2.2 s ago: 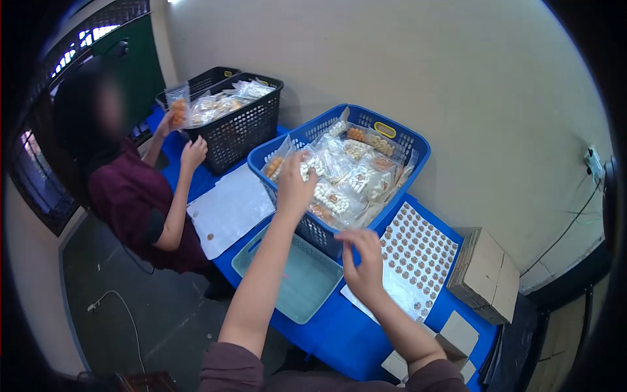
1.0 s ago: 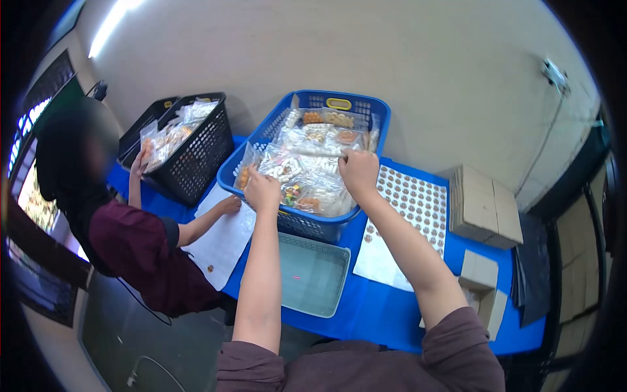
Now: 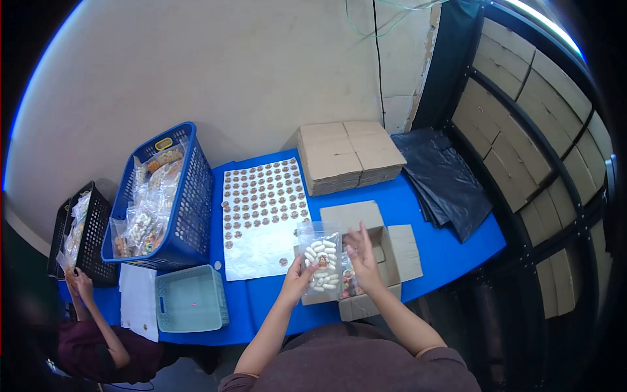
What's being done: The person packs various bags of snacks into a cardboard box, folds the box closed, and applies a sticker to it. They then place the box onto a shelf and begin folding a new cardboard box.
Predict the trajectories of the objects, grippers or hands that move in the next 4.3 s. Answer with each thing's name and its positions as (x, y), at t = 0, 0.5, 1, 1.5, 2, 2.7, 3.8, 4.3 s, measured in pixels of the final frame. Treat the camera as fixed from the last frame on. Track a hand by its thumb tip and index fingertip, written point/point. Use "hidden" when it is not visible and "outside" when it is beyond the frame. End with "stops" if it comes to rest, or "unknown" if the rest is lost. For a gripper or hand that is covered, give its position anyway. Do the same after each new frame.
clear bag of white oval snacks: (320, 261) (328, 267) (316, 266) (358, 266) (362, 267) (352, 284) (352, 273) (362, 280)
left hand: (317, 264)/(316, 254) (321, 267)/(321, 262) (320, 265)/(311, 263) (358, 270)/(349, 264) (356, 266)/(352, 259) (356, 272)/(343, 262) (360, 274)/(356, 263) (342, 270)/(352, 265)
right hand: (347, 250)/(352, 229) (363, 284)/(359, 270) (374, 280)/(367, 259) (369, 266)/(374, 236) (367, 262)/(360, 255) (363, 253)/(358, 258) (352, 268)/(351, 248) (363, 260)/(353, 262)

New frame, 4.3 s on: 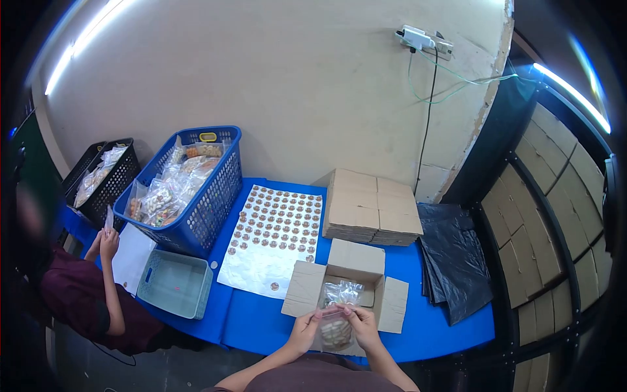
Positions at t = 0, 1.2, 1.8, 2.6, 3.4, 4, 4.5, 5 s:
clear bag of white oval snacks: (335, 328) (334, 323) (333, 314) (324, 325) (327, 318) (337, 306) (330, 322) (327, 317)
left hand: (321, 313)/(332, 312) (338, 330)/(335, 313) (325, 316)/(325, 305) (319, 316)/(321, 310) (327, 321)/(330, 313) (331, 319)/(318, 290) (325, 313)/(329, 310) (325, 314)/(323, 305)
right hand: (344, 311)/(334, 310) (348, 305)/(346, 296) (336, 316)/(333, 307) (340, 315)/(331, 309) (335, 313)/(338, 302) (351, 314)/(349, 300) (338, 314)/(347, 297) (343, 307)/(340, 297)

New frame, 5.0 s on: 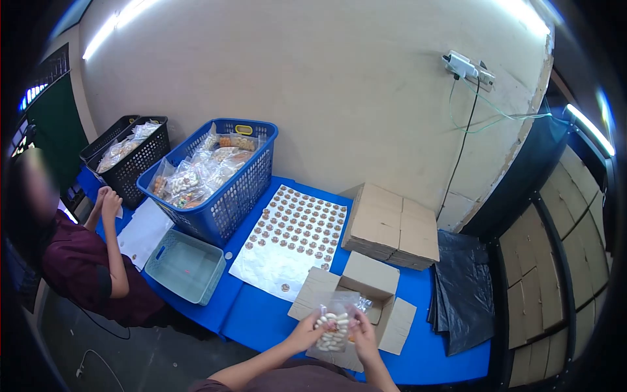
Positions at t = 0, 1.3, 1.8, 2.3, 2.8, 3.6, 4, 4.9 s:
clear bag of white oval snacks: (334, 326) (328, 327) (332, 315) (341, 326) (341, 324) (342, 327) (348, 331) (332, 323)
left hand: (333, 324)/(333, 314) (322, 313)/(327, 305) (339, 337)/(334, 308) (322, 313)/(327, 299) (343, 333)/(345, 319) (332, 330)/(336, 324) (341, 337)/(340, 330) (334, 328)/(335, 311)
right hand: (352, 319)/(351, 309) (349, 327)/(343, 318) (337, 326)/(336, 310) (363, 313)/(357, 308) (353, 315)/(369, 301) (358, 314)/(358, 302) (368, 311)/(364, 311) (341, 322)/(340, 309)

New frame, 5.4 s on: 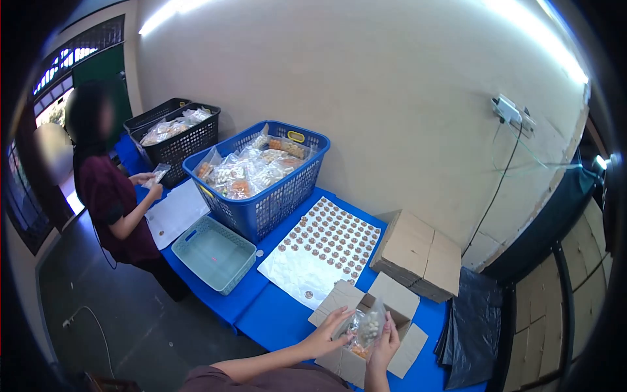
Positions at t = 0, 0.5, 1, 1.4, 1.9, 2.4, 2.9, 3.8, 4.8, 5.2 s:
clear bag of white oval snacks: (364, 326) (339, 328) (348, 338) (357, 338) (385, 338) (376, 343) (379, 343) (366, 346) stops
clear bag of orange snack balls: hidden hidden hidden hidden hidden hidden (233, 175) (246, 198) (238, 192) (238, 192)
clear bag of orange snack pieces: hidden hidden hidden hidden hidden hidden hidden hidden (245, 169) (258, 172)
left hand: (349, 335)/(352, 310) (339, 330)/(340, 323) (350, 334)/(351, 332) (335, 321)/(338, 314) (318, 310)/(318, 298) (290, 305)/(279, 286) (215, 223)/(215, 219) (234, 201)/(250, 190) (226, 196)/(232, 187) (229, 195)/(240, 177)
right hand: (389, 324)/(385, 315) (350, 328)/(367, 315) (362, 331)/(355, 331) (370, 337)/(379, 330) (396, 340)/(410, 331) (364, 343)/(373, 339) (361, 332)/(368, 329) (358, 338)/(369, 337) (363, 336)/(388, 337) (365, 338)/(388, 342)

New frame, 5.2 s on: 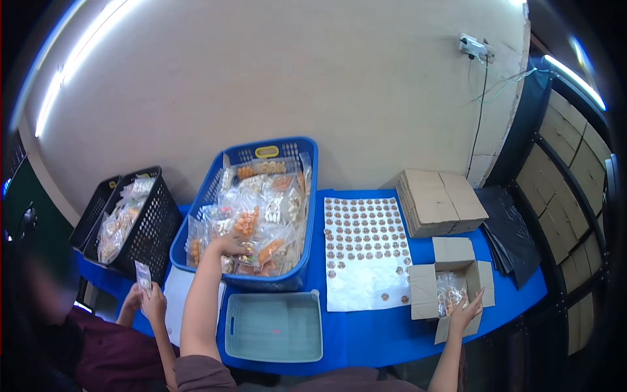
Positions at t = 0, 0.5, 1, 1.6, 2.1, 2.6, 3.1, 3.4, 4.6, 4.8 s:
clear bag of multicolored candies: (245, 252) (216, 192) (422, 266) (423, 310) (448, 294) (446, 298) (437, 307) (449, 310) (443, 311) (454, 296)
left hand: (250, 262)/(242, 233) (222, 208)/(205, 189) (419, 288)/(406, 271) (426, 316)/(413, 311) (453, 290)/(440, 288) (445, 300)/(437, 300) (444, 315)/(428, 306) (454, 318)/(441, 303) (442, 305)/(444, 298) (439, 310)/(431, 291)
right hand: (466, 298)/(486, 287) (427, 314)/(439, 299) (427, 325)/(431, 313) (452, 332)/(444, 327) (461, 316)/(452, 303) (453, 299)/(442, 299) (441, 307)/(430, 308) (448, 308)/(445, 308) (450, 293)/(440, 296) (462, 281)/(450, 276)

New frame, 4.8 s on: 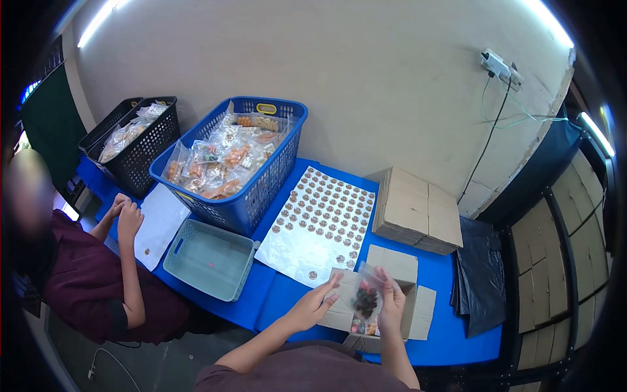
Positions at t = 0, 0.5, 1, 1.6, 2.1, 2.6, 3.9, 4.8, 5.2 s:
clear bag of multicolored candies: (366, 296) (356, 297) (370, 322) (377, 304) (379, 299) stops
clear bag of orange snack balls: (228, 189) (228, 189) (228, 189) (228, 189) (228, 189) (225, 189) (227, 153) (348, 294) (359, 294)
left hand: (341, 299)/(344, 278) (357, 314)/(353, 290) (356, 309)/(361, 309) (294, 255)/(305, 254) (239, 199)/(243, 187) (231, 187)/(221, 179) (224, 164)/(227, 153) (344, 294)/(350, 296) (357, 298)/(357, 289)
right hand: (381, 284)/(372, 273) (355, 288)/(364, 275) (394, 299)/(389, 301) (390, 312)/(399, 303) (396, 310)/(400, 307) (415, 281)/(417, 274) (441, 292)/(443, 285) (358, 296)/(357, 289) (366, 295)/(373, 285)

